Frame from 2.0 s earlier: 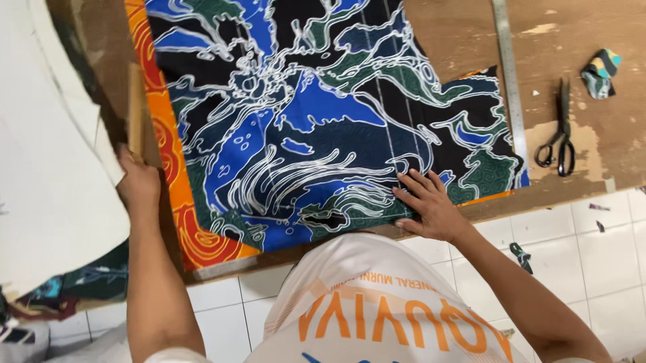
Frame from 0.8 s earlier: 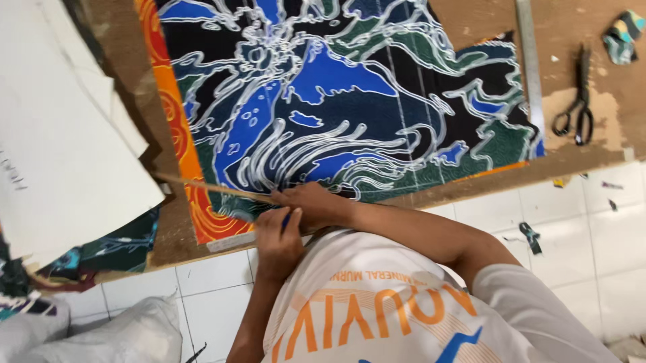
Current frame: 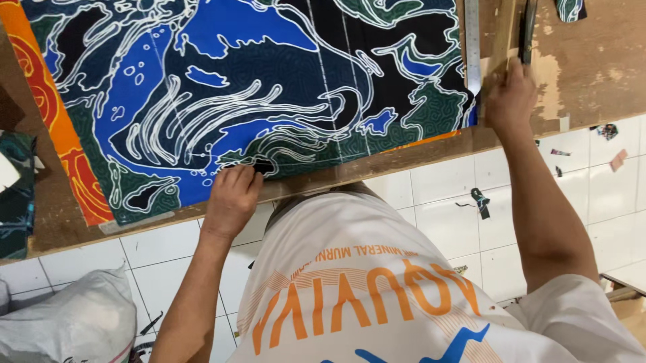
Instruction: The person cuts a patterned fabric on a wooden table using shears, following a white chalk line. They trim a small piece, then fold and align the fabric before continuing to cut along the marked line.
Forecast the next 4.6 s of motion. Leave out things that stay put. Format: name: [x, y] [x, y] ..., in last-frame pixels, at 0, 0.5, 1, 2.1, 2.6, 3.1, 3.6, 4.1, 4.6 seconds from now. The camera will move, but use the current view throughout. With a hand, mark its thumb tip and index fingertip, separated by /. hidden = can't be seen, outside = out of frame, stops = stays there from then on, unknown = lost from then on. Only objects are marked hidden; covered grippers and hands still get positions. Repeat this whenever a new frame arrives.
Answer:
blue patterned fabric with orange border: [247, 66] [333, 68] [307, 83] [272, 93] [274, 91] [266, 91] [261, 97] [265, 97] [268, 96]
wooden stick ruler: [502, 40] [484, 52] stops
left hand: [254, 185]/[257, 175] [257, 174]/[258, 173] [255, 169]/[255, 168] [273, 174]/[273, 174] [280, 184]/[276, 176] [285, 186]/[279, 180] [282, 177]/[277, 184] stops
right hand: [492, 78]/[499, 74] [375, 161]/[369, 150] [369, 155]/[369, 150] [367, 162]/[368, 153] [369, 161]/[370, 153] [372, 148]/[371, 146] [369, 156]/[371, 149] [365, 158]/[367, 151] [366, 160]/[366, 153]

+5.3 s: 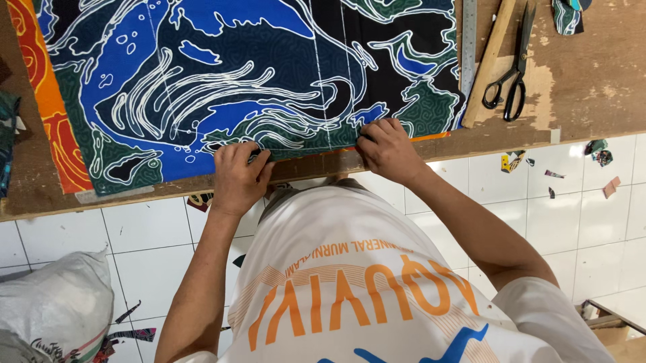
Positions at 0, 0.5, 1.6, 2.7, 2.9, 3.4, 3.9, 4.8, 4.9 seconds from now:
blue patterned fabric with orange border: [245, 52] [245, 54] [258, 48] [253, 53] [253, 53] [269, 51] [232, 4] [253, 64] [250, 61]
left hand: [269, 164]/[269, 154] [268, 159]/[267, 156] [273, 148]/[272, 150] [197, 151]/[201, 141] [186, 156]/[191, 144] [128, 147]/[137, 130] [46, 77]/[48, 70] [137, 184]/[141, 165] [146, 187]/[150, 168]
right hand: [359, 148]/[359, 142] [360, 150]/[361, 145] [391, 137]/[394, 114] [422, 119]/[408, 101] [422, 108]/[415, 98] [451, 84]/[443, 77] unknown

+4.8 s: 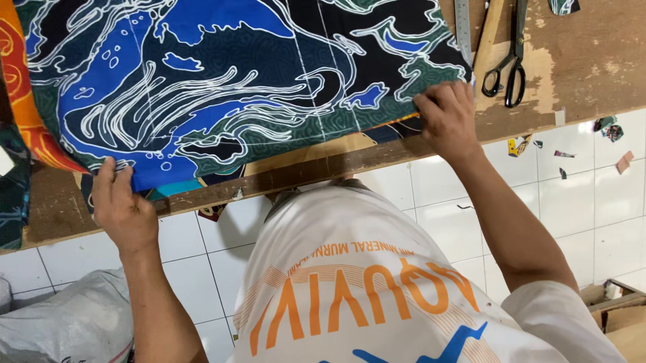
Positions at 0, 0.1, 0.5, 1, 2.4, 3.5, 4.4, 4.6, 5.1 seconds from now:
blue patterned fabric with orange border: [230, 58] [227, 56] [227, 57] [225, 58] [224, 41] [225, 36] [225, 68] stops
wooden stick ruler: [487, 40] [487, 40] [487, 40] [487, 40] [487, 40] [487, 40] [537, 43] [466, 84] outside
black tailor's shears: [514, 56] [514, 56] [514, 56] [514, 56] [538, 44] [308, 163] stops
left hand: [128, 190]/[130, 171] [138, 192]/[140, 174] [141, 194]/[144, 176] [152, 197]/[153, 179] [146, 183]/[147, 167] [159, 177]/[157, 155] outside [219, 90]/[210, 62] [263, 171]/[263, 153]
right hand: [420, 113]/[411, 101] [413, 121]/[405, 109] [407, 129]/[399, 109] [402, 125]/[396, 112] [518, 48]/[534, 52] [415, 93]/[430, 80] [470, 114]/[465, 94] [440, 100]/[423, 79] outside

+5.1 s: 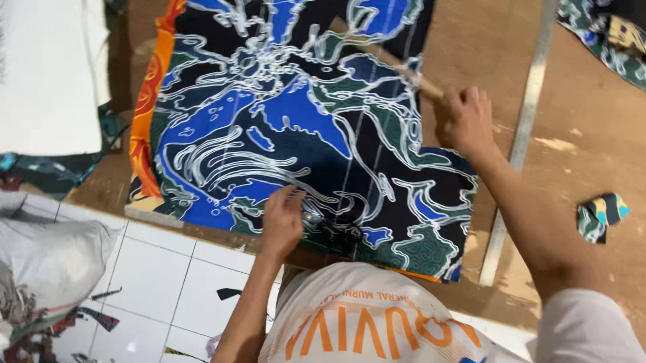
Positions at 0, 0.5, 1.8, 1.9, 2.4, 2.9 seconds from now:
blue patterned fabric with orange border: [293, 131] [309, 142] [302, 144] [299, 139] [286, 140] [285, 141]
wooden stick ruler: [404, 71] [370, 86] [298, 96] [256, 87] [237, 100] [241, 94]
left hand: [293, 205]/[300, 190] [180, 212]/[168, 203] [160, 178]/[152, 163] [157, 176]/[151, 160] [150, 170]/[147, 153] [213, 197]/[209, 177]
right hand: [445, 119]/[440, 105] [414, 138]/[414, 131] [280, 139]/[298, 127] [253, 137]/[270, 118] [233, 166]/[246, 148] [282, 174]/[273, 144]

